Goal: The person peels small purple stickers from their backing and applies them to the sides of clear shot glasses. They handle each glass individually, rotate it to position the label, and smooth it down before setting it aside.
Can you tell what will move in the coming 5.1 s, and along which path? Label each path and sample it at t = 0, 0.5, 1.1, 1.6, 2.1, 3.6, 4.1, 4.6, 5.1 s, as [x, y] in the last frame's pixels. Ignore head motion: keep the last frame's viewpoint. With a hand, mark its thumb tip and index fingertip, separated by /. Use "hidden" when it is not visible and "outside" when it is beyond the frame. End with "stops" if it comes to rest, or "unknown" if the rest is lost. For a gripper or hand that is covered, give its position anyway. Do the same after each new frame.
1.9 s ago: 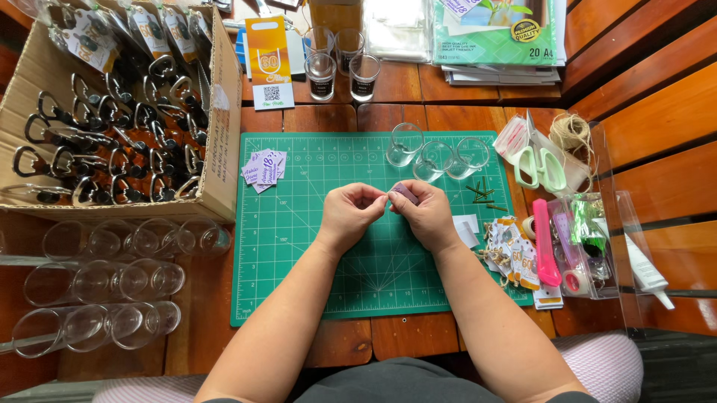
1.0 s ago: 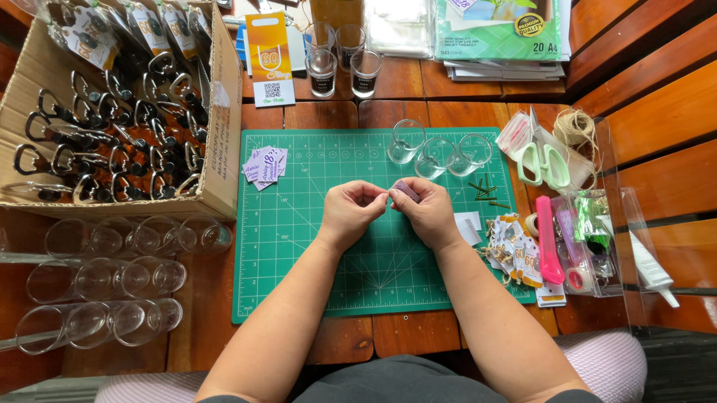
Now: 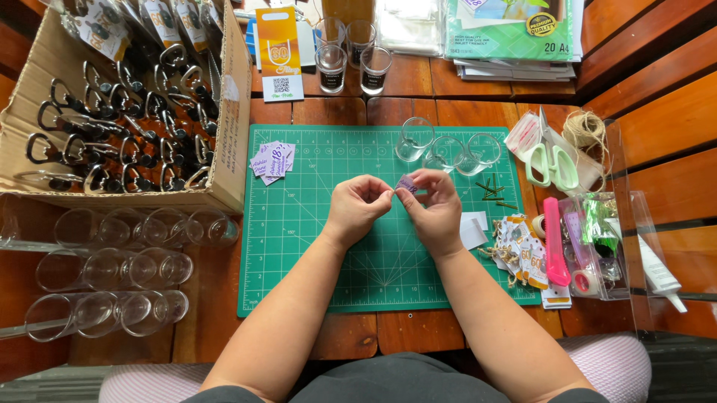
small purple sticker: [407, 184] [389, 189] [391, 194] [392, 195] [393, 194] [408, 192] stops
right hand: [398, 189]/[419, 176] [395, 194]/[393, 190] [394, 192]/[393, 192] [395, 191]/[395, 192] [400, 190]/[396, 193] [393, 188]/[396, 182] stops

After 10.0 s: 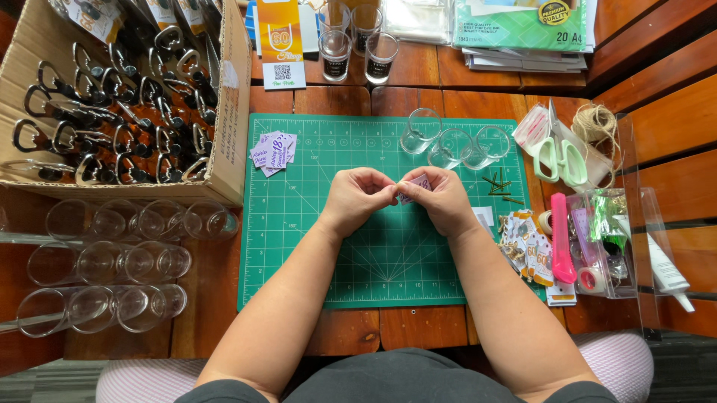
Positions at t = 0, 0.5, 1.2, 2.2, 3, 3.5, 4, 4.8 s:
small purple sticker: [414, 186] [413, 186] [414, 186] [400, 170] [382, 176] [383, 177] [396, 186] [394, 191]
left hand: [398, 190]/[398, 186] [398, 190]/[398, 187] [399, 191]/[399, 188] [390, 176]/[389, 176] [390, 181]/[388, 185] [393, 183]/[392, 188] [390, 183]/[389, 184] [388, 187]/[391, 186]

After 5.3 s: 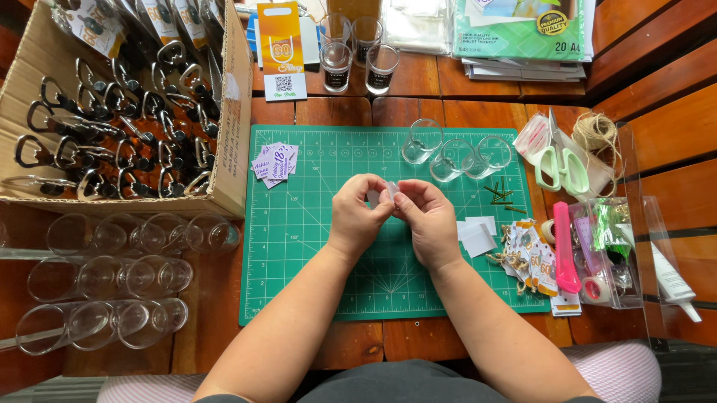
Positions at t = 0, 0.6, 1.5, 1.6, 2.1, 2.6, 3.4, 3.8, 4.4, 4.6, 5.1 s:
small purple sticker: [384, 194] [384, 192] [382, 192] [384, 193] [380, 196] [390, 199] [392, 190] [392, 197] [394, 201] [395, 196] [391, 209]
left hand: [386, 193]/[385, 192] [388, 195]/[388, 193] [384, 191]/[387, 183] [382, 188]/[385, 180] [382, 179]/[373, 167] [393, 189]/[384, 182] [395, 187]/[380, 161] [398, 188]/[395, 182] [400, 189]/[399, 186] [396, 187]/[397, 185] [389, 197]/[394, 206]

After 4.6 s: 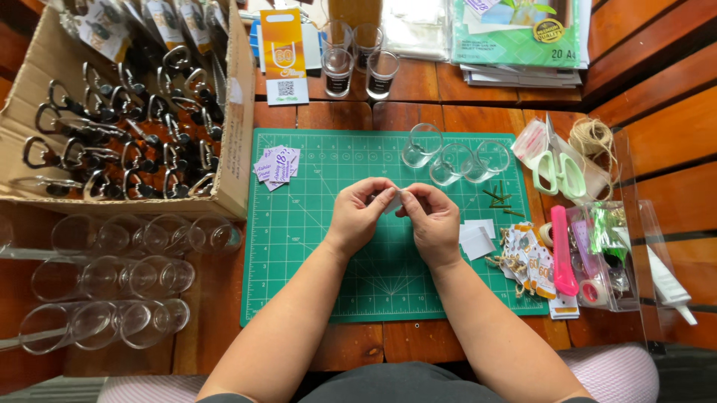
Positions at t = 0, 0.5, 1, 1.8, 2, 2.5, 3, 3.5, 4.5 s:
small purple sticker: [393, 198] [390, 211] [458, 214] [448, 200] [427, 207] [407, 196] [404, 194] [401, 190] [394, 189]
clear shot glass: [421, 146] [421, 146] [421, 146] [384, 165] [382, 189] stops
left hand: [395, 189]/[395, 188] [388, 199]/[392, 208] [407, 174]/[400, 148] [402, 167]/[369, 126] [390, 190]/[361, 152] [405, 196]/[380, 156] [400, 191]/[377, 152] [396, 189]/[381, 161] [386, 180]/[386, 167]
right hand: [403, 193]/[403, 190] [396, 203]/[389, 195] [460, 206]/[451, 195] [459, 197]/[460, 197] [442, 201]/[441, 199] [417, 193]/[423, 195] [412, 190]/[419, 191] [408, 188]/[416, 188] [403, 184]/[406, 183]

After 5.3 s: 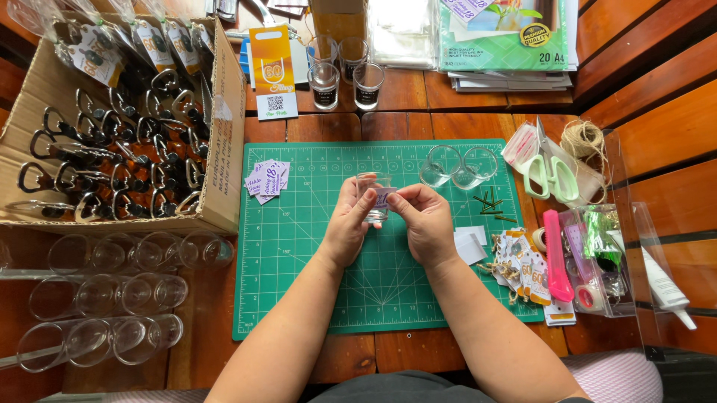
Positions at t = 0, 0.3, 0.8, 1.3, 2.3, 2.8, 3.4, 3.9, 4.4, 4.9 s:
left hand: [371, 190]/[374, 176] [370, 190]/[374, 177] [367, 189]/[375, 178] [367, 189]/[376, 179] [366, 191]/[377, 179] [368, 191]/[379, 181] [367, 193]/[383, 185] [357, 187]/[374, 182] stops

